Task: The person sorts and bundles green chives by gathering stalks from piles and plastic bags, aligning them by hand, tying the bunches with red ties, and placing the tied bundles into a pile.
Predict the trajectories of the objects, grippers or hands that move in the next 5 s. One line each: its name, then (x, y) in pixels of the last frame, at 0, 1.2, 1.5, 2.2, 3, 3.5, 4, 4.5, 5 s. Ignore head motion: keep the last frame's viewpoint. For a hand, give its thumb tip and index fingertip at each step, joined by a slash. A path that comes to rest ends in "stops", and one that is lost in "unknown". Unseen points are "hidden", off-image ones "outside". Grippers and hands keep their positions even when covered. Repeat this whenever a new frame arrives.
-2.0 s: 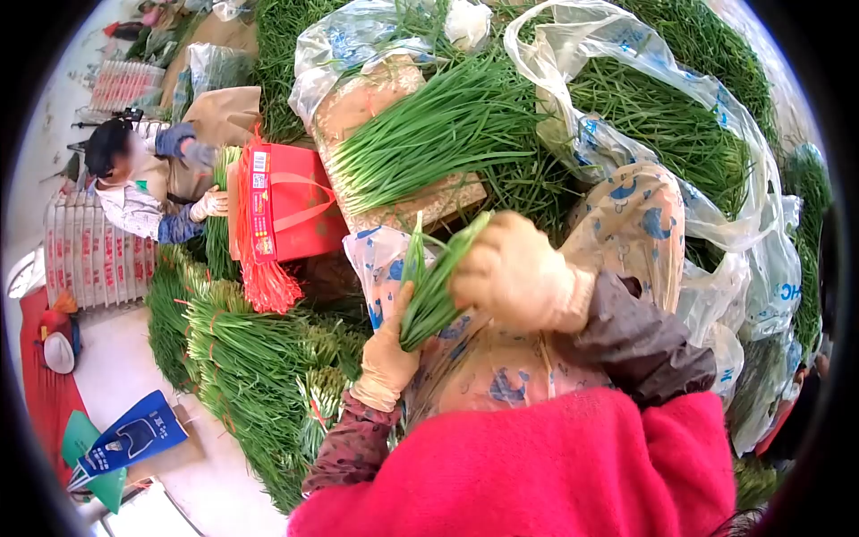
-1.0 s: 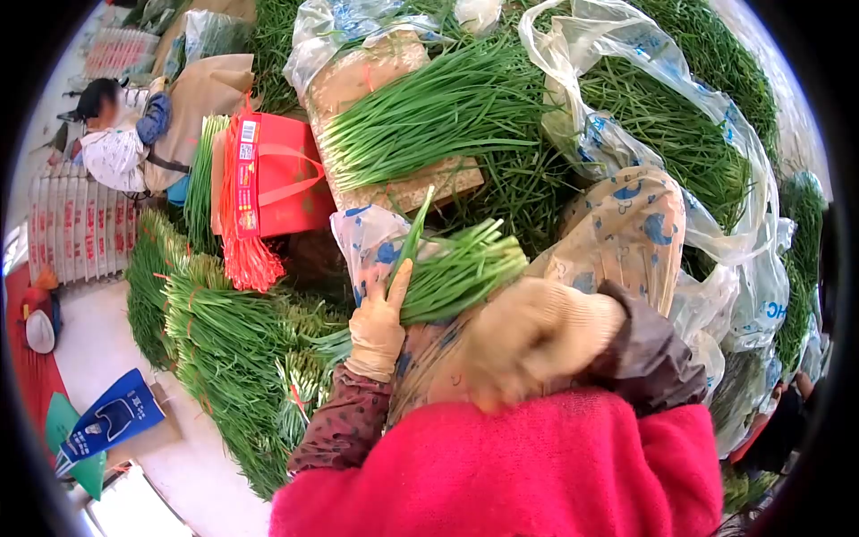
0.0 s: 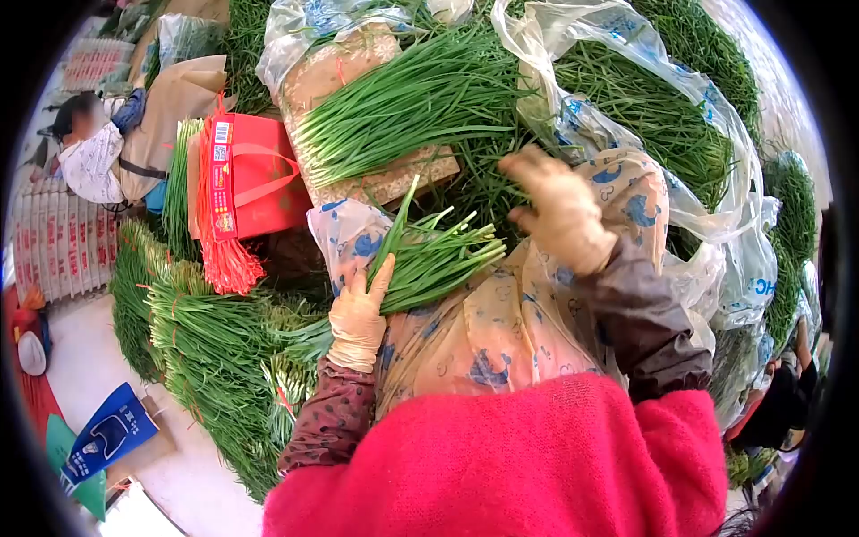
small bunch of trimmed chives: (419, 273) (408, 279) (416, 278) (389, 269) (377, 270) (392, 250) (457, 246) hidden (403, 238)
left hand: (382, 306)/(392, 256) (380, 347)/(381, 293) (392, 342)/(397, 301) (380, 329)/(399, 308) (367, 322)/(393, 308) (390, 313)/(405, 288) (448, 322)/(442, 268) (412, 278)/(396, 200) (435, 238)/(429, 125)
right hand: (518, 209)/(507, 172) (537, 193)/(536, 178) (459, 238)/(450, 170) (470, 154)/(469, 139) (457, 92)/(442, 101) (459, 205)/(428, 156) (479, 169)/(465, 153) unknown

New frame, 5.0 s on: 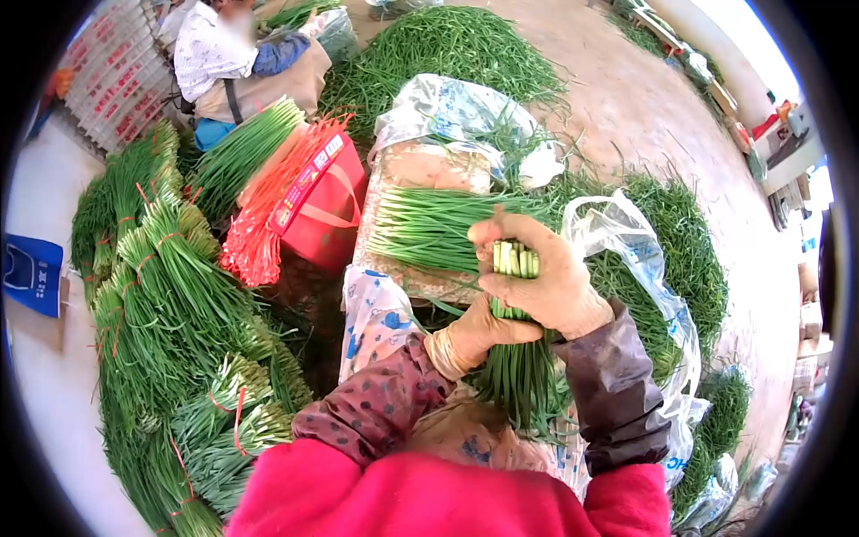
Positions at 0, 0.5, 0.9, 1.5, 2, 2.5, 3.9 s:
small bunch of trimmed chives: (515, 329) (496, 334) (469, 291) (459, 222) hidden hidden hidden
large bundle of green chives: (450, 228) (450, 228) (450, 228) (450, 228) (467, 237) (468, 238) (457, 253)
left hand: (536, 336)/(540, 274) (519, 316)/(523, 288) (472, 271)/(467, 255) (315, 251)/(324, 248) (429, 268)/(441, 227) (414, 263)/(433, 205) (420, 241)/(430, 217)
right hand: (490, 278)/(487, 235) (544, 172)/(532, 172) (462, 338)/(493, 279) (474, 240)/(456, 199) (442, 225)/(434, 196) (443, 229)/(440, 204) (434, 178)/(435, 175)

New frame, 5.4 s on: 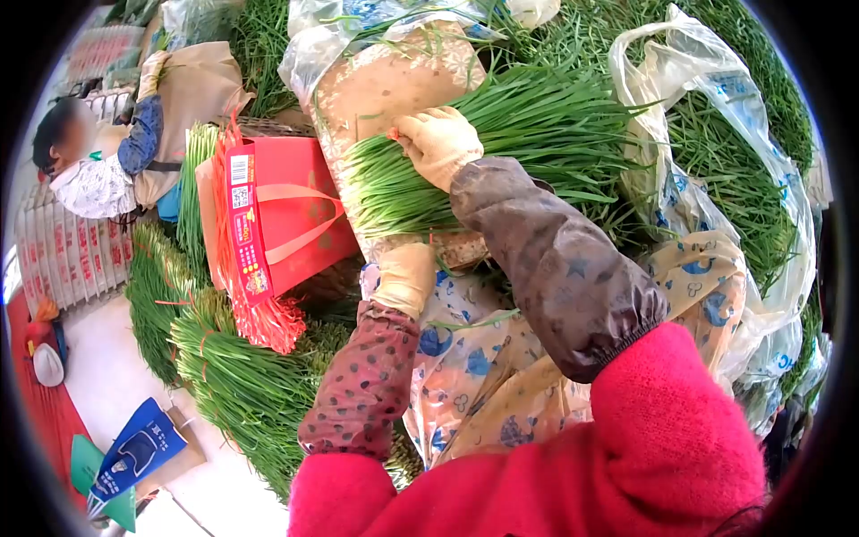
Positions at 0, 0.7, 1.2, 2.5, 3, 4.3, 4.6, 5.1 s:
large bundle of green chives: (483, 145) (475, 145) (465, 141) (454, 146) (462, 140) (431, 158) (440, 191) (242, 273)
red tie: (395, 133) (392, 133) (404, 170) (399, 155) (403, 153) hidden hidden hidden
left hand: (422, 263)/(423, 259) (411, 217)/(420, 216) (416, 212)/(395, 182) (405, 168)/(380, 146) (404, 184)/(385, 142) (396, 166)/(391, 160) (390, 188)/(382, 175) (361, 215)/(365, 201)
right hand: (408, 138)/(402, 130) (405, 137)/(398, 127) (402, 138)/(397, 128) (409, 167)/(402, 160) (404, 152)/(402, 146) (532, 164)/(470, 83) (546, 162)/(537, 132) (140, 180)/(138, 135)

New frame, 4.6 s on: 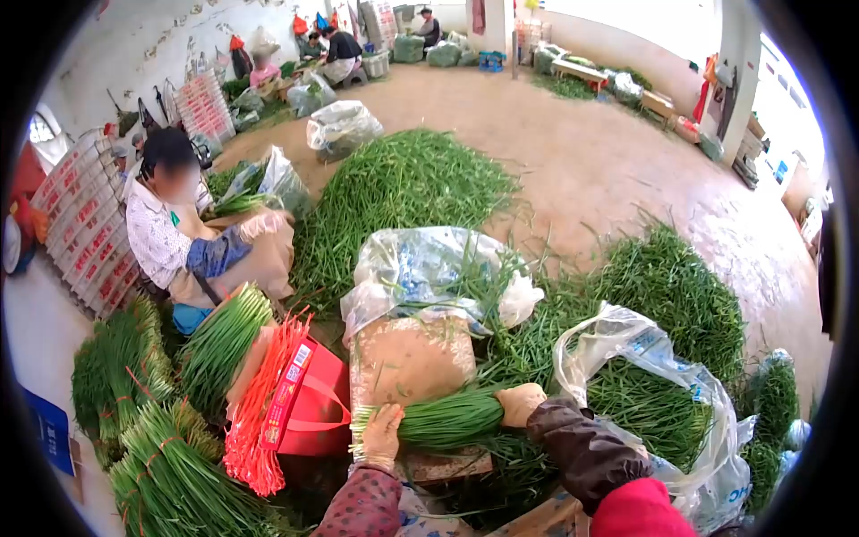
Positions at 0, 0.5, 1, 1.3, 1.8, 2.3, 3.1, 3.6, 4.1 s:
large bundle of green chives: (443, 420) (429, 392) (462, 386) (453, 398) (451, 395) (444, 392) (448, 401) (409, 401) hidden
red tie: hidden hidden hidden hidden (406, 404) (417, 416) (435, 426) (428, 421) hidden
left hand: (400, 415)/(397, 406) (388, 423)/(391, 416) (401, 403)/(400, 392) (414, 407)/(412, 401) (418, 417)/(405, 398) (410, 423)/(396, 394) (421, 404)/(412, 382) (444, 437)/(439, 425) unknown
right hand: (502, 416)/(499, 398) (430, 368)/(416, 350) (550, 347)/(536, 319) (454, 417)/(448, 414) (410, 397)/(413, 391) (424, 442)/(425, 444) (448, 452)/(445, 448) (532, 478)/(532, 471) (521, 479)/(521, 473)

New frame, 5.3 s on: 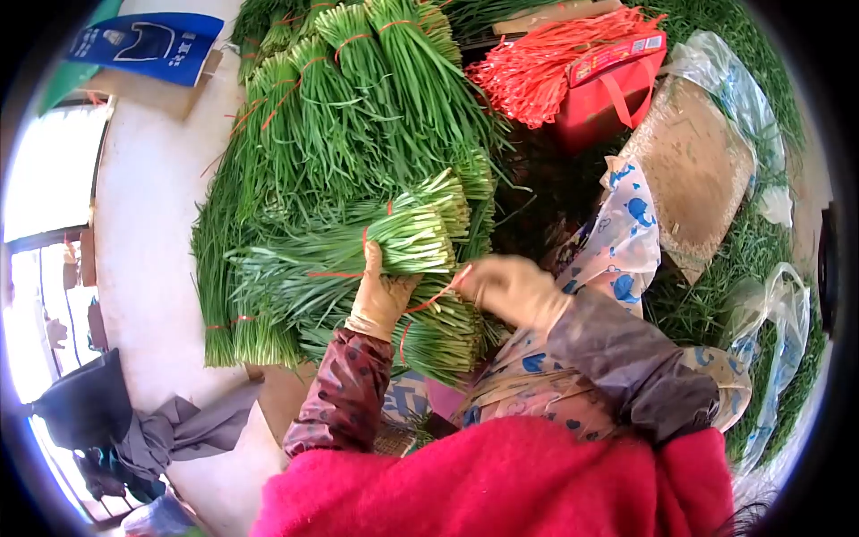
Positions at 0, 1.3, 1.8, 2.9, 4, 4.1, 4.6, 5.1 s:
red tie: (383, 235) (383, 245) (398, 248) (404, 248) hidden hidden hidden hidden
clear plastic bag with blue print: (768, 342) (768, 342) (768, 342) (768, 342) (768, 342) (768, 342) (752, 390) (744, 360)
left hand: (370, 242)/(393, 232) (341, 282)/(319, 237) (356, 273)/(359, 226) (334, 260)/(331, 227) unknown
right hand: (465, 291)/(466, 280) (395, 257)/(382, 215) (417, 256)/(393, 214) (550, 247)/(538, 234) unknown

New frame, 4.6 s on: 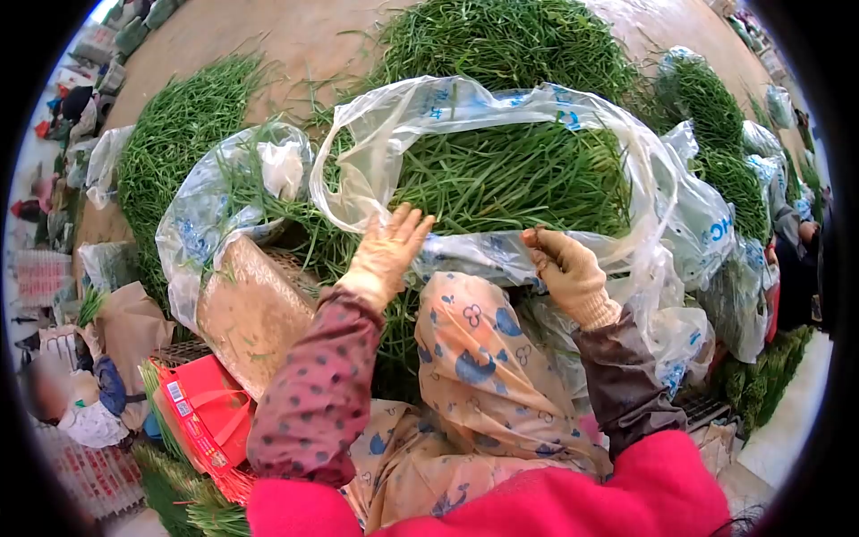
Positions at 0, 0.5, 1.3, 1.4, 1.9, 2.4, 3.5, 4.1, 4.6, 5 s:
clear plastic bag with blue print: (497, 177) (463, 190) (483, 193) (471, 195) (493, 185) (479, 192) stops
handful of untrimmed chives: hidden hidden (488, 189) (478, 176) (457, 170) (452, 181) (508, 166) (650, 21) (173, 259) (226, 464)
left hand: (389, 282)/(423, 217) (323, 223)/(325, 219) (333, 245)/(334, 245) (333, 256)/(335, 249) (437, 219)/(393, 176) (440, 194)/(424, 171) (486, 235)/(479, 173) (474, 236)/(471, 181) (385, 402)/(381, 294) (302, 415)/(295, 337)
right hand: (536, 250)/(531, 234) (434, 203)/(429, 190) (394, 221)/(393, 212) (402, 216)/(398, 198) (440, 180)/(429, 133) (436, 181)/(432, 143) (487, 162)/(485, 134) unknown

